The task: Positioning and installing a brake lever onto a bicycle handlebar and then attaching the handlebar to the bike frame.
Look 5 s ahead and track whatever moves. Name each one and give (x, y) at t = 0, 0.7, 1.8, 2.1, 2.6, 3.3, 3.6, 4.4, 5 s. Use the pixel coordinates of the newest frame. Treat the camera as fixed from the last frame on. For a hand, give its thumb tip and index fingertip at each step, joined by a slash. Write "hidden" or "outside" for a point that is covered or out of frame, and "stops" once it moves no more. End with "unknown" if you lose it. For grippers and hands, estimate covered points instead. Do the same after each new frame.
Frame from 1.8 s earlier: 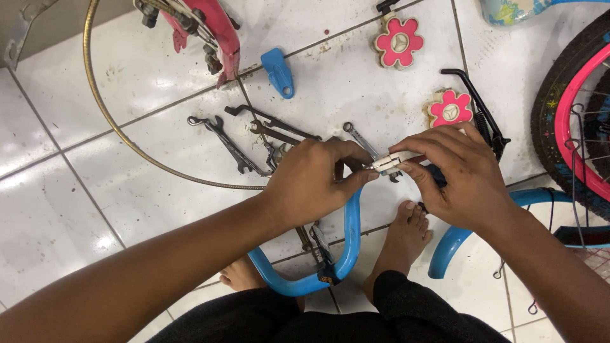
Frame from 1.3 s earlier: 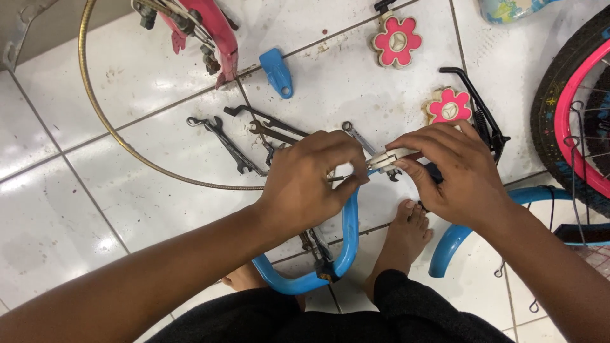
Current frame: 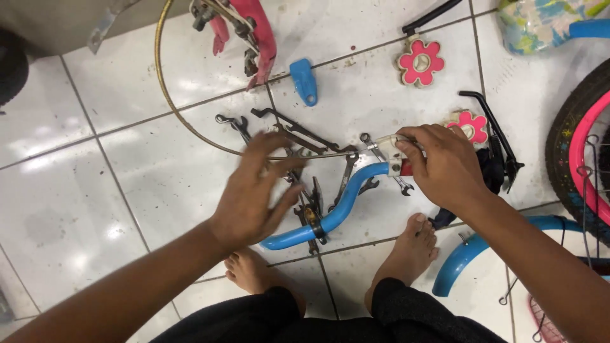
blue handlebar with red grips and white brake levers: (319, 229) (316, 242) (331, 208) (314, 171) (317, 172) (251, 193) stops
bronze brake cable: (177, 114) (180, 123) (206, 115) (224, 105) (234, 109) (219, 105) stops
gold brake cable: hidden outside outside outside outside outside outside (2, 12) (398, 108)
left hand: (303, 185)/(304, 160) (320, 260)/(300, 250) (285, 241)/(283, 222) (268, 190)/(270, 174) (267, 182)/(266, 161) (205, 163)/(205, 145) (156, 148)/(147, 131) (132, 165)/(141, 162) (238, 209)/(230, 206)
right hand: (399, 144)/(401, 134) (397, 144)/(394, 133) (395, 133)/(398, 129) (394, 137)/(395, 140) (396, 134)/(401, 134) (274, 161)/(252, 131) (192, 170)/(150, 139) (109, 158)/(66, 147) (338, 200)/(342, 176)

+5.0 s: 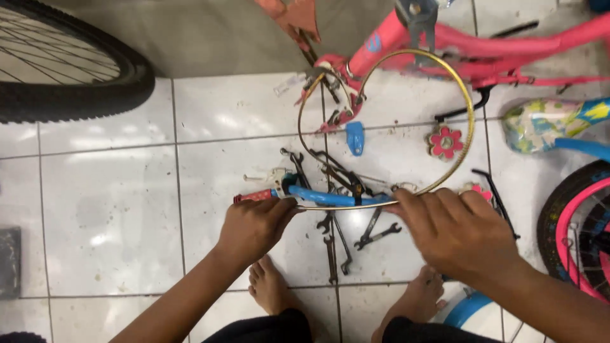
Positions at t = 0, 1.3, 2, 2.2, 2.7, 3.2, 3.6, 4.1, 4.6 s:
blue handlebar with red grips and white brake levers: (355, 201) (355, 201) (355, 201) (360, 183) (347, 201) (351, 211) (335, 206) (332, 201) (335, 206)
gold brake cable: (470, 129) (463, 170) (411, 174) (399, 182) (386, 164) (389, 160) (389, 170) (390, 160) (388, 154)
left hand: (293, 205)/(287, 201) (287, 211)/(294, 210) (270, 182)/(273, 179) (272, 178)/(275, 164) (276, 174)/(277, 162) (275, 177)/(277, 168) stops
right hand: (396, 199)/(406, 178) (357, 234)/(348, 211) (280, 187)/(282, 180) (288, 167)/(295, 172) (293, 163)/(306, 165) (289, 159)/(302, 161) (277, 156)/(290, 161) (291, 161)/(297, 164) (302, 167)/(294, 169)

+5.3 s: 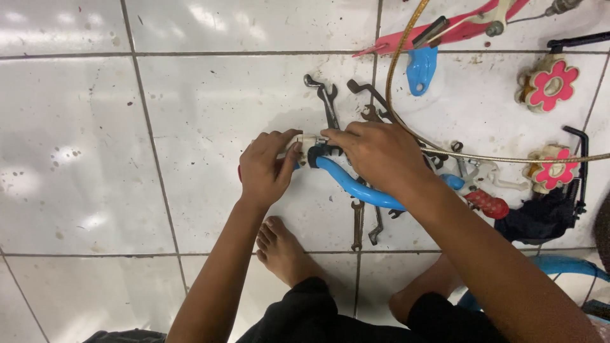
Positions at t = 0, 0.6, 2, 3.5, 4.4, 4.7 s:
blue handlebar with red grips and white brake levers: (383, 199) (372, 217) (368, 229) (374, 212) (382, 196) (348, 179)
gold brake cable: (553, 160) (545, 177) (541, 193) (537, 164) (548, 147) (566, 134)
left hand: (298, 145)/(299, 129) (315, 162)/(312, 147) (308, 174)/(309, 156) (280, 154)/(278, 133) (300, 176)/(285, 139) (292, 172)/(283, 135)
right hand: (342, 140)/(327, 134) (330, 158)/(329, 145) (328, 166)/(327, 159) (328, 153)/(329, 145) (331, 139)/(333, 124) (353, 188)/(353, 163)

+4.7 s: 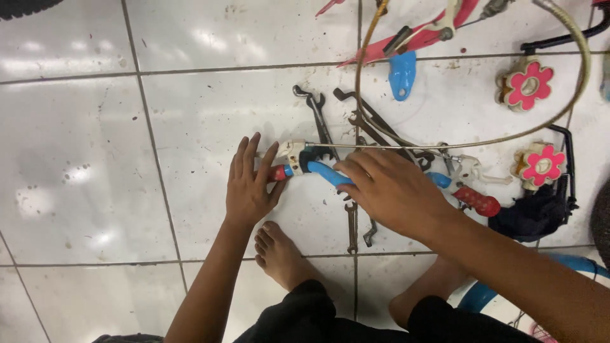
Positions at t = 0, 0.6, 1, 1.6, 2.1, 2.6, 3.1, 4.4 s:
blue handlebar with red grips and white brake levers: (338, 179) (387, 192) (479, 165) outside outside outside hidden hidden
bronze brake cable: (358, 81) (358, 81) (358, 81) (358, 81) (411, 163) (513, 112) outside hidden
left hand: (287, 177)/(277, 142) (260, 191)/(255, 152) (221, 229)/(177, 181) unknown
right hand: (342, 186)/(341, 163) (415, 193)/(403, 174) (496, 199)/(474, 193) unknown

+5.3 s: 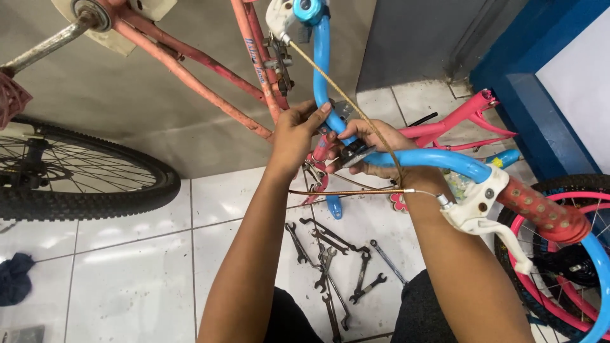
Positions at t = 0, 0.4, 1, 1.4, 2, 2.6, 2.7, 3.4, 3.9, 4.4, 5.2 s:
blue handlebar with red grips and white brake levers: (356, 149) (348, 152) (330, 151) (328, 149) (324, 143) (328, 143) (328, 143) (335, 145) stops
bronze brake cable: (319, 193) (319, 193) (319, 193) (319, 193) (319, 193) (319, 193) (319, 193) (350, 176) (340, 173) (330, 180) (330, 180)
gold brake cable: (367, 122) (367, 122) (367, 122) (367, 122) (367, 122) (367, 122) (367, 122) (398, 118) (405, 114) (402, 111) (388, 113)
left hand: (331, 106)/(326, 102) (325, 107)/(323, 104) (305, 106)/(301, 108) (303, 103)/(301, 107) (299, 101)/(293, 105) (299, 97)/(295, 103) (299, 96)/(294, 103) (306, 99)/(304, 106) (309, 97)/(305, 104) (309, 97)/(299, 106) (310, 101)/(308, 102)
right hand: (342, 129)/(336, 139) (337, 128)/(332, 147) (378, 118)/(340, 134) (370, 121)/(341, 141) (364, 129)/(350, 134) (369, 156)/(356, 158) (388, 164)/(376, 165) (384, 164)/(364, 168) (409, 166)/(371, 165) (399, 149)/(386, 157) (441, 146)/(405, 148)

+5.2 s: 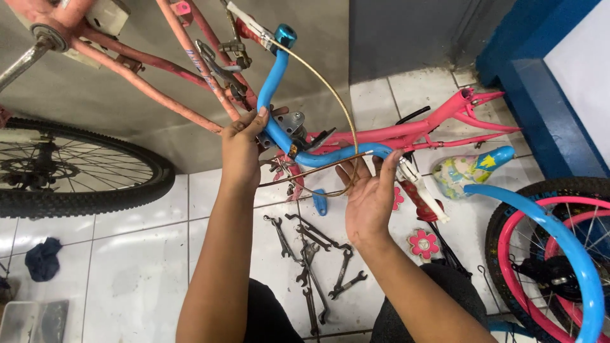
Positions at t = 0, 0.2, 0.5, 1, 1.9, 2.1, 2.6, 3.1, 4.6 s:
blue handlebar with red grips and white brake levers: (295, 153) (294, 152) (295, 154) (290, 151) (304, 172) (304, 177) (302, 190) (296, 169) (297, 189)
left hand: (268, 105)/(273, 105) (264, 108)/(272, 105) (258, 108)/(265, 95) (244, 107)/(250, 82) (253, 131)/(258, 130) (246, 140)/(243, 114) (212, 114)/(229, 140) (177, 106)/(202, 127) (198, 109)/(215, 135)
right hand: (405, 155)/(374, 154) (398, 143)/(372, 134) (374, 152)/(372, 141) (374, 149)/(367, 129) (361, 175)/(374, 148) (374, 172)/(380, 147) (359, 171)/(364, 141) (381, 187)/(382, 167) (323, 198)/(329, 179)

